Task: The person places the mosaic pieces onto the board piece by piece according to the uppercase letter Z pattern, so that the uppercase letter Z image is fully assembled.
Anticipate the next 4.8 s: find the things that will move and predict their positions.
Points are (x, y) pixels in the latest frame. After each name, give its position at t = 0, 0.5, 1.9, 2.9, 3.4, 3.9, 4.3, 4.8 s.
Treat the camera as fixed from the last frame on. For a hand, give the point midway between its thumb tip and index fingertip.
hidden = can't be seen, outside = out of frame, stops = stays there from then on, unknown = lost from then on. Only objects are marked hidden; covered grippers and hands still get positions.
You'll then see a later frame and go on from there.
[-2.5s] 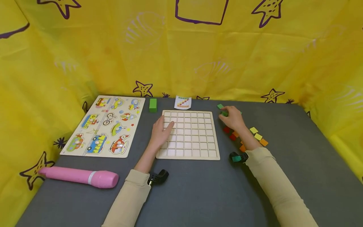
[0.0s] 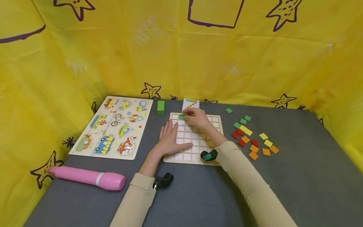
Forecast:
green square tile: (229, 110) hidden (192, 115) stops
green square tile: (237, 125) (237, 125) (237, 125) (237, 125) (237, 125) (235, 124) (233, 125) (216, 119)
left hand: (181, 133) (183, 142) stops
right hand: (182, 114) (220, 108) (191, 115) (196, 114) (231, 120) (235, 124) (232, 125) (214, 120)

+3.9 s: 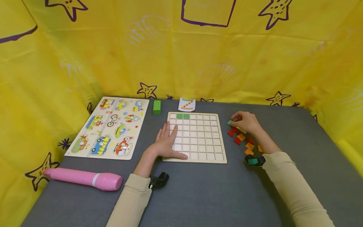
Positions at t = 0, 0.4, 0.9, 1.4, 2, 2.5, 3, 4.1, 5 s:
green square tile: (230, 122) (229, 123) (212, 118) (194, 116) stops
green square tile: (239, 119) (239, 119) (239, 119) (239, 119) (239, 119) (239, 119) (239, 119) (201, 117) (200, 117)
right hand: (230, 122) (227, 123) (210, 119) (192, 116) (200, 112) (238, 119) (237, 119) (199, 116) (236, 113)

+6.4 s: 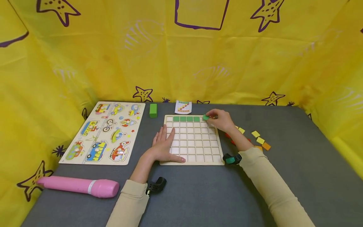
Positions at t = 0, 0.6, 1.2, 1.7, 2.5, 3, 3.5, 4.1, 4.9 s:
red quarter-circle tile: (228, 135) (228, 135) (228, 135) (228, 135) (224, 132) (222, 130) (207, 125) (203, 124) (203, 124)
right hand: (206, 118) (203, 119) (212, 117) (227, 132) (224, 132) (221, 131) (206, 126) (202, 124) (202, 123)

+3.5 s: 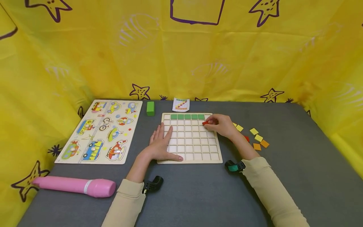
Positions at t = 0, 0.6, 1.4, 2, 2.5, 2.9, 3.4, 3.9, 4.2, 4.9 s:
yellow square tile: (233, 125) (233, 125) (233, 125) (233, 125) (232, 125) (232, 125) (230, 124) (229, 123) (227, 122) (197, 122)
right hand: (204, 125) (200, 122) (199, 122) (199, 120) (215, 119) (233, 125) (229, 124) (230, 124) (227, 123) (196, 123)

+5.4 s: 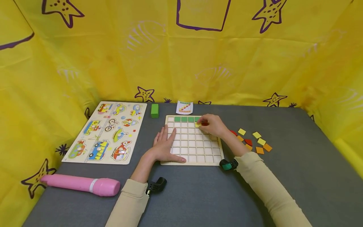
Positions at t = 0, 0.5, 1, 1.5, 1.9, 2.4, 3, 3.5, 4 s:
red quarter-circle tile: (233, 133) (233, 133) (233, 133) (233, 133) (233, 133) (233, 133) (228, 133) (226, 134) (223, 130)
right hand: (197, 126) (200, 123) (218, 126) (243, 134) (240, 133) (233, 133) (228, 133) (224, 135) (221, 132)

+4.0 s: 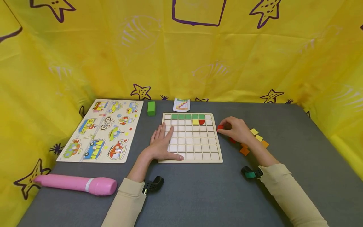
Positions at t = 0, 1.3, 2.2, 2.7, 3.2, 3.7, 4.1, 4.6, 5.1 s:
red quarter-circle tile: (220, 127) (195, 127) stops
yellow square tile: (236, 128) (236, 128) (236, 128) (231, 126) (208, 126) (191, 127) stops
right hand: (218, 130) (197, 126) (236, 129) (232, 128) (207, 128) (191, 130) (188, 129) (192, 125) (223, 130)

